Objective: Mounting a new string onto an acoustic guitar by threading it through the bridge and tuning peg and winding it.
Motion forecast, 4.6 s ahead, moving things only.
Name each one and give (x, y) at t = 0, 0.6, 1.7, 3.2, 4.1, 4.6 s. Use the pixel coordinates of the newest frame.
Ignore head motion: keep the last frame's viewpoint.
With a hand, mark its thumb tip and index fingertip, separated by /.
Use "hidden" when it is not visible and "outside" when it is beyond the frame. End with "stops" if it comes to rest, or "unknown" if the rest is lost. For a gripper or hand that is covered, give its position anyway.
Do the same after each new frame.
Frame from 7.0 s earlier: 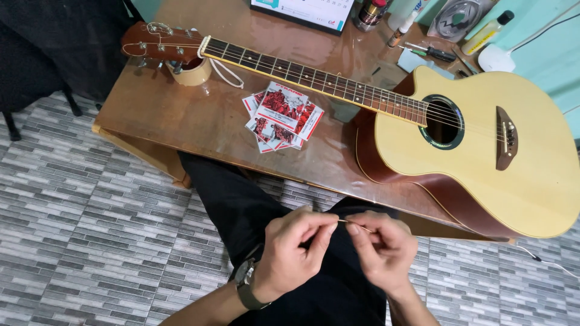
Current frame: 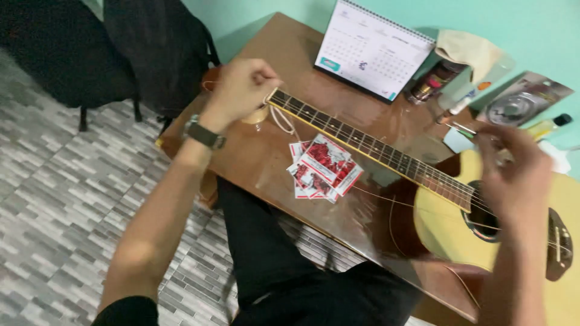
bronze guitar string: (362, 190) hidden (245, 102) stops
left hand: (281, 83)/(279, 87) (260, 122)/(258, 121) (232, 99)/(233, 88) stops
right hand: (488, 146)/(487, 136) (285, 131)/(280, 118) (252, 108)/(247, 105) (253, 110)/(248, 106) (256, 111)/(251, 107) (253, 106)/(250, 102)

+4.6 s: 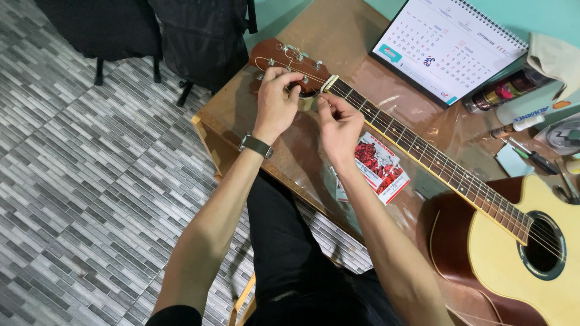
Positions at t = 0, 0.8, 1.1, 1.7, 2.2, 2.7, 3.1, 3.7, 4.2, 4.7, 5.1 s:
bronze guitar string: (310, 97) (310, 76) (310, 76) (312, 76) (309, 76) (305, 77) (292, 74) (300, 76) (313, 79) (313, 82) (306, 80)
left hand: (298, 88)/(302, 75) (295, 80)/(297, 72) (289, 75)/(296, 62) (293, 81)/(296, 78) (288, 74)/(286, 73) (266, 58)/(266, 55) (233, 54)/(231, 51) (267, 82)/(268, 68) (291, 79)/(291, 73) (297, 80)/(295, 77) (288, 77)/(287, 74)
right hand: (321, 101)/(318, 95) (319, 91)/(314, 87) (325, 81)/(316, 80) (327, 81)/(322, 79) (333, 97)/(334, 98) (331, 103)/(329, 96) (323, 90)/(318, 91) (320, 83)/(317, 81) (329, 90)/(324, 85) (332, 85)/(330, 84) (320, 81)/(320, 83)

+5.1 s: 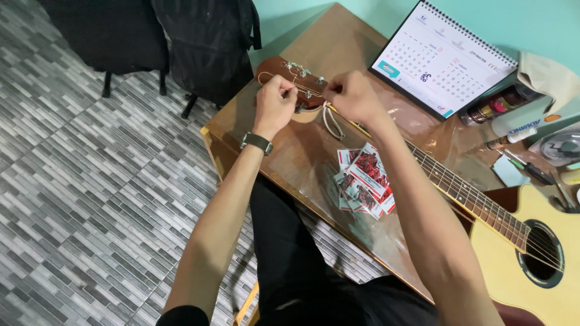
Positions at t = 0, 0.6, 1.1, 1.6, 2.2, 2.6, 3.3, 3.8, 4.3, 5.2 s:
bronze guitar string: (311, 93) (298, 90) (300, 92) (300, 93) (302, 107) (303, 131) (304, 132) (299, 141) (323, 96) (323, 100)
left hand: (295, 90)/(294, 88) (281, 91)/(279, 91) (278, 98)/(275, 99) (279, 109)/(279, 110) (304, 140)/(304, 133) (303, 109)/(298, 106) (302, 112)/(297, 107) (298, 113)/(293, 108) (297, 113)/(298, 117) (300, 102)/(304, 119)
right hand: (325, 95)/(325, 96) (317, 96)/(313, 94) (340, 103)/(335, 99) (342, 118)/(334, 112) (307, 123)/(305, 120) (309, 150)/(303, 149) (307, 165)/(307, 160) (300, 175)/(302, 170) (340, 113)/(337, 106) (351, 128)/(335, 106)

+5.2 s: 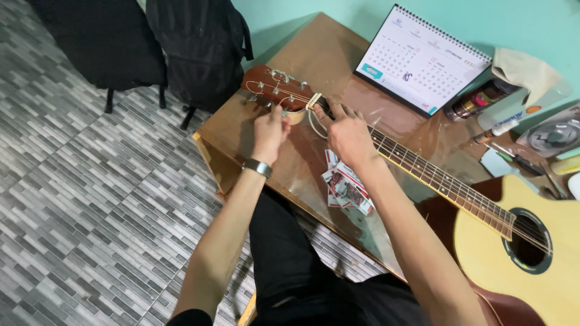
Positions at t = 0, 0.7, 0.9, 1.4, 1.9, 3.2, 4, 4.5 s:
left hand: (281, 105)/(287, 121) (285, 108)/(282, 112) (277, 104)/(290, 120) (278, 106)/(286, 114) (287, 113)/(279, 109) stops

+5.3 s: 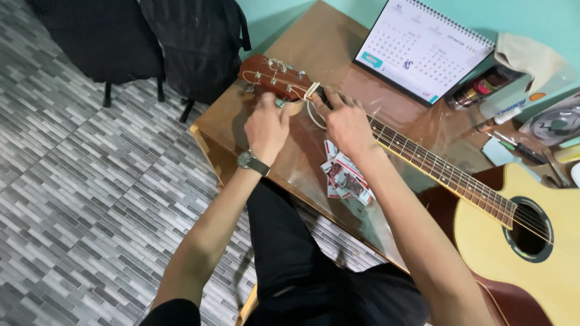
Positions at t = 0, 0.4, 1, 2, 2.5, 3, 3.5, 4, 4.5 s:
left hand: (289, 108)/(274, 101) (285, 99)/(279, 109) (304, 98)/(303, 96) (283, 116)/(281, 101) (287, 104)/(280, 108) (285, 109)/(277, 103) (282, 102)/(283, 108) (284, 105)/(278, 103) (283, 99)/(281, 107)

